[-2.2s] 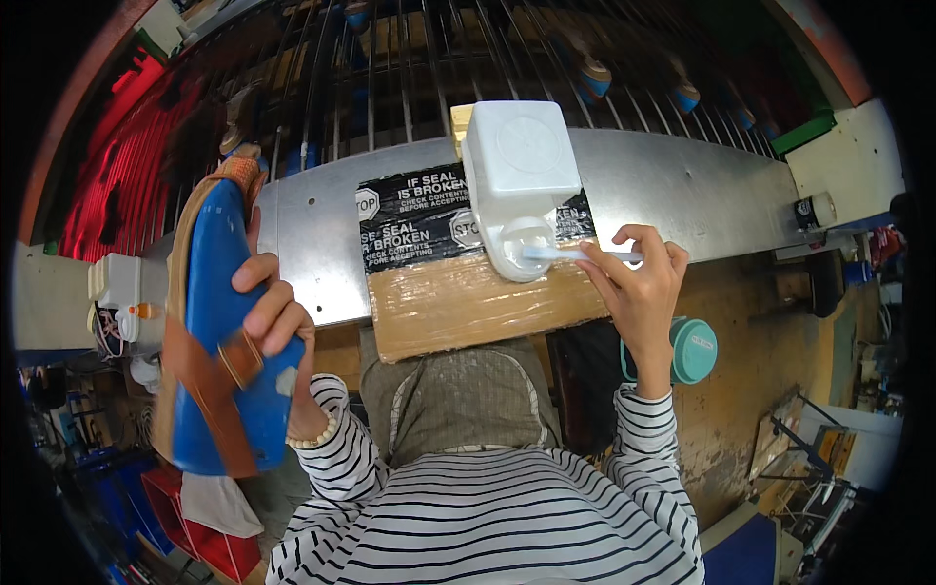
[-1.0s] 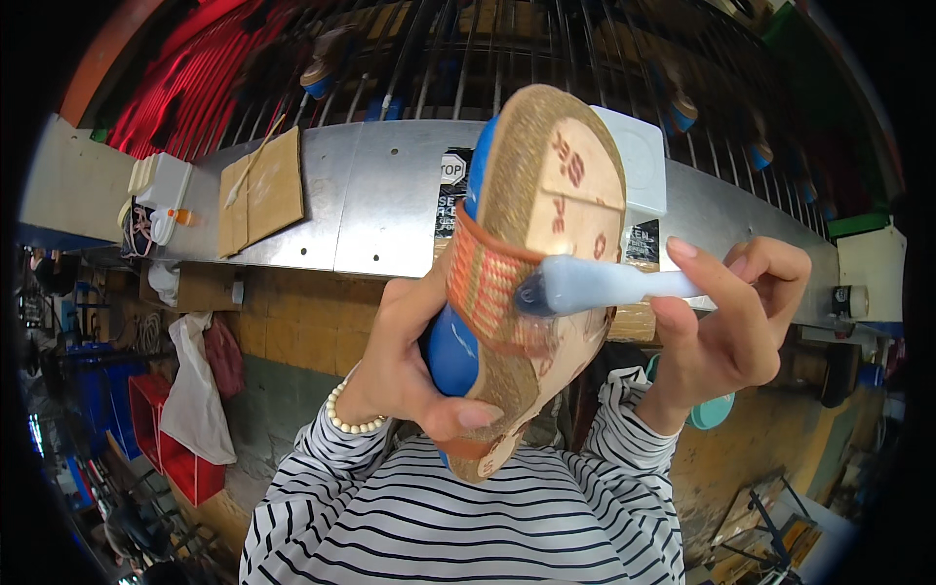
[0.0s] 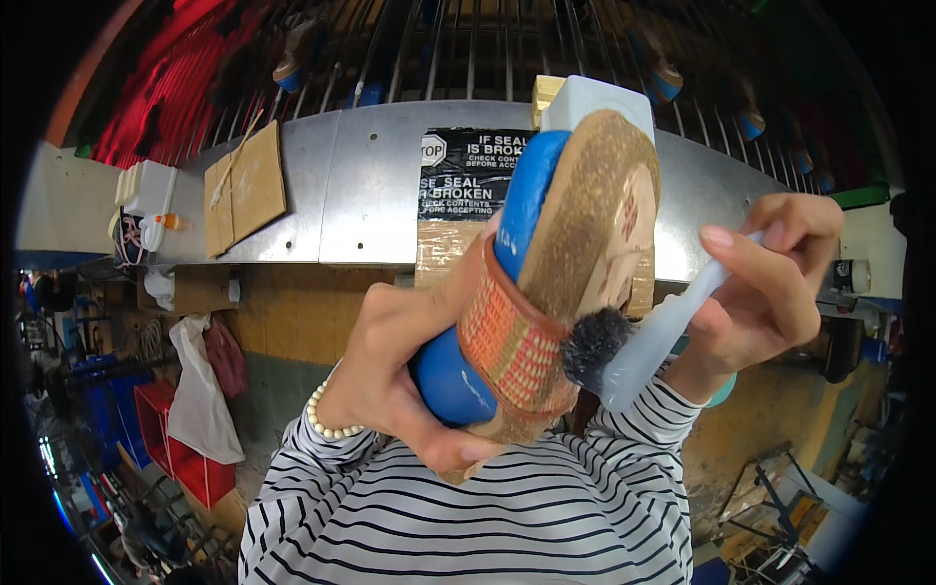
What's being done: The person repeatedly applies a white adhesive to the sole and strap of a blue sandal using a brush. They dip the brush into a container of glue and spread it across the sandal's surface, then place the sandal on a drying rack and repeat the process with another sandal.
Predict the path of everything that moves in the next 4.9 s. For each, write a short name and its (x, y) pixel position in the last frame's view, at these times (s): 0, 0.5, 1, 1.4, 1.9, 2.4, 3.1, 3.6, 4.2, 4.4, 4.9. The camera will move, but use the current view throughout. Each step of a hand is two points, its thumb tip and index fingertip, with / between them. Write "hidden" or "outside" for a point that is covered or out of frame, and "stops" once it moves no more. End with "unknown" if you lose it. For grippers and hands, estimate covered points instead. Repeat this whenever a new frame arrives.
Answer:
cork-soled sandal on blue last: (544, 290) (498, 257) (504, 280) (506, 296) (473, 276) (460, 257) (479, 248) (254, 252) (328, 173) (329, 183) (339, 201)
white glue brush with black bristles: (665, 325) (609, 308) (629, 262) (640, 289) (625, 328) (628, 291) (619, 363) (649, 251) (581, 318) (590, 311) (573, 353)
left hand: (509, 468)/(508, 215) (465, 400)/(461, 201) (510, 418)/(465, 167) (505, 428)/(487, 181) (433, 321)/(448, 119) (412, 165)/(432, 62) (353, 143)/(390, 72) (207, 127)/(249, 71) (175, 206)/(189, 115) (168, 236)/(210, 131) (163, 172)/(240, 91)
right hand: (646, 323)/(708, 227) (616, 311)/(664, 215) (645, 282)/(707, 207) (647, 292)/(699, 208) (611, 328)/(683, 247) (626, 312)/(677, 230) (604, 373)/(657, 293) (665, 263)/(684, 252) (594, 345)/(648, 268) (583, 339)/(654, 264) (568, 360)/(617, 300)

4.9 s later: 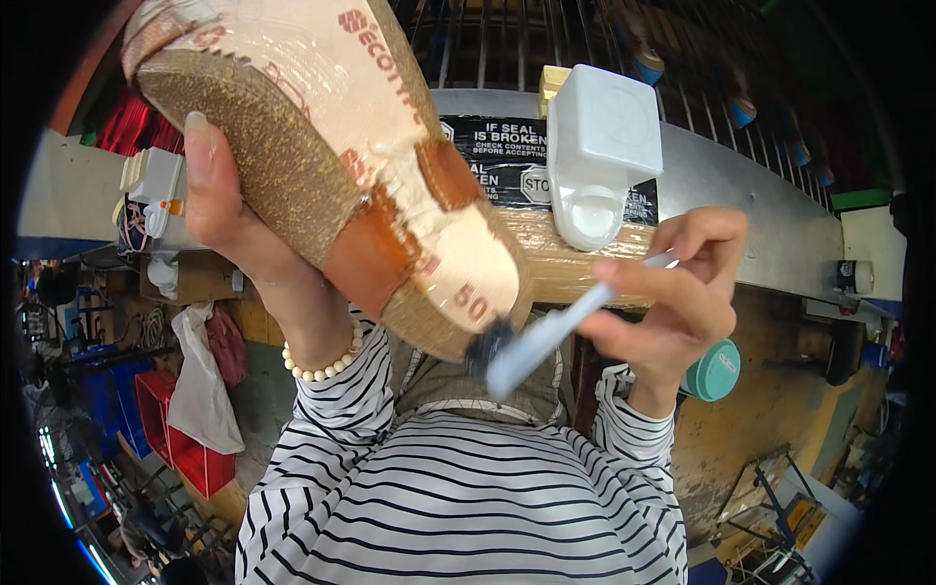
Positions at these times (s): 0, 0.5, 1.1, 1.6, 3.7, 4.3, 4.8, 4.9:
cork-soled sandal on blue last: (336, 168) (383, 182) (423, 196) (164, 143) (505, 245) (506, 231) (517, 246) (512, 242)
white glue brush with black bristles: (563, 322) (580, 354) (598, 341) (631, 238) (638, 181) (637, 283) (653, 251) (643, 272)
left hand: (176, 134)/(248, 69) (198, 122)/(302, 57) (292, 115)/(375, 79) (122, 223)/(116, 124) (452, 262)/(367, 75) (468, 255)/(390, 63) (460, 274)/(357, 74) (450, 259)/(340, 63)
right hand: (558, 331)/(606, 268) (568, 350)/(609, 281) (576, 329)/(609, 263) (646, 248)/(665, 239) (656, 222)/(706, 169) (643, 267)/(688, 186) (642, 248)/(694, 172) (632, 264)/(686, 185)

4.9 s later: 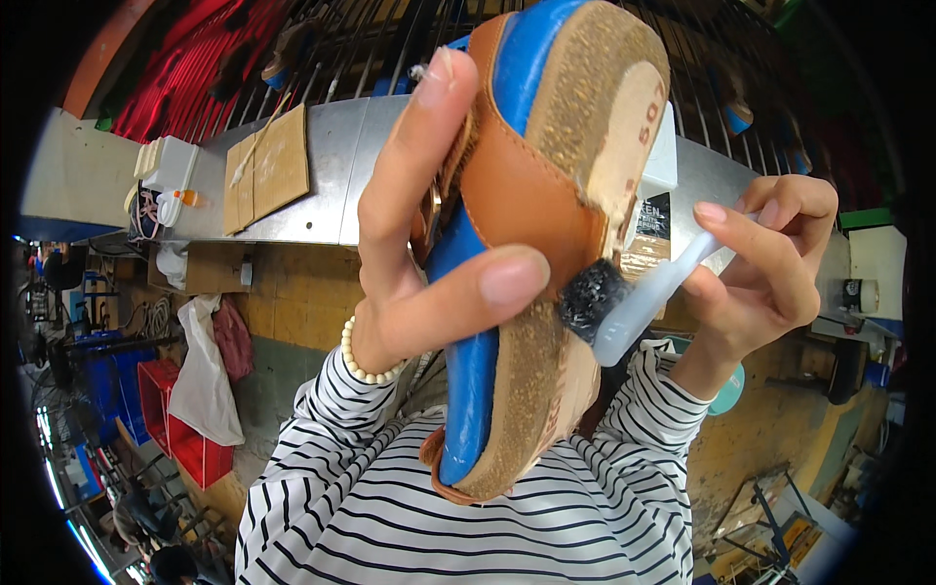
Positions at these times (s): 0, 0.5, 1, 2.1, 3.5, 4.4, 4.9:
cork-soled sandal on blue last: (541, 249) (507, 229) (480, 220) (259, 183) (487, 233) (525, 276) (502, 337)
white glue brush with black bristles: (661, 284) (629, 319) (619, 313) (652, 243) (568, 277) (598, 345) (573, 305)
left hand: (479, 263)/(377, 61) (478, 131)/(354, 27) (498, 133)/(375, 54) (269, 183)/(259, 116) (494, 178)/(412, 76) (544, 297)/(522, 174) (480, 477)/(596, 342)
right hand: (651, 275)/(705, 202) (611, 312)/(671, 239) (597, 301)/(650, 239) (663, 258)/(682, 248) (574, 308)/(621, 238) (576, 344)/(621, 260) (595, 310)/(592, 225)

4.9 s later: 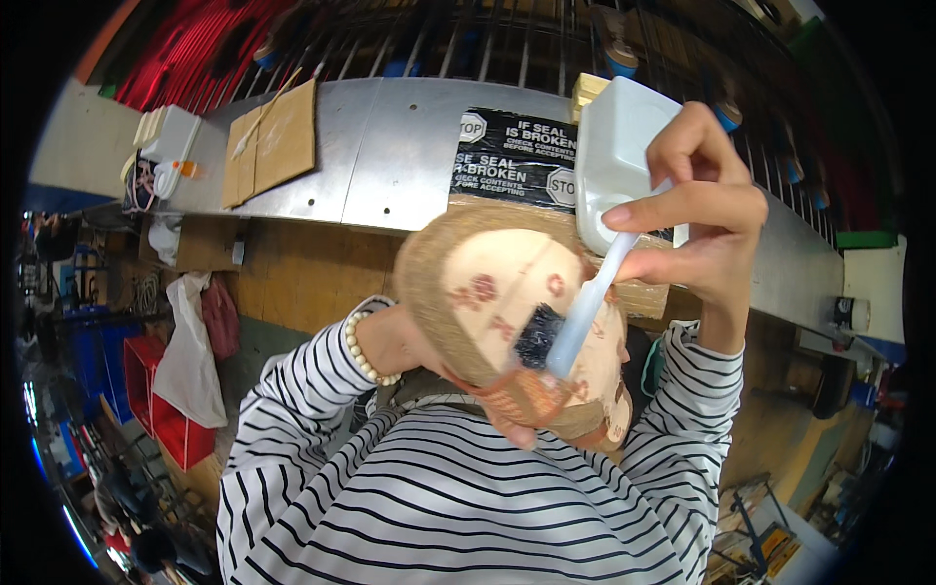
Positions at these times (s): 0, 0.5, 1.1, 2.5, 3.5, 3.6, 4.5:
cork-soled sandal on blue last: (515, 322) (294, 110) (482, 18) (495, 9) (495, 9) (495, 9) (584, 31)
white glue brush with black bristles: (592, 292) (745, 214) (718, 225) (711, 221) (716, 228) (716, 229) (709, 222)
left hand: (488, 464)/(609, 332) (252, 162)/(379, 72) (475, 25)/(498, 35) (560, 170)/(610, 121) (471, 48)/(473, 50) (477, 43)/(479, 44) (560, 11)/(568, 15)
right hand: (611, 299)/(617, 215) (736, 233)/(738, 233) (723, 244)/(725, 243) (719, 241)/(723, 242) (723, 249)/(723, 249) (723, 251)/(723, 251) (716, 244)/(720, 244)

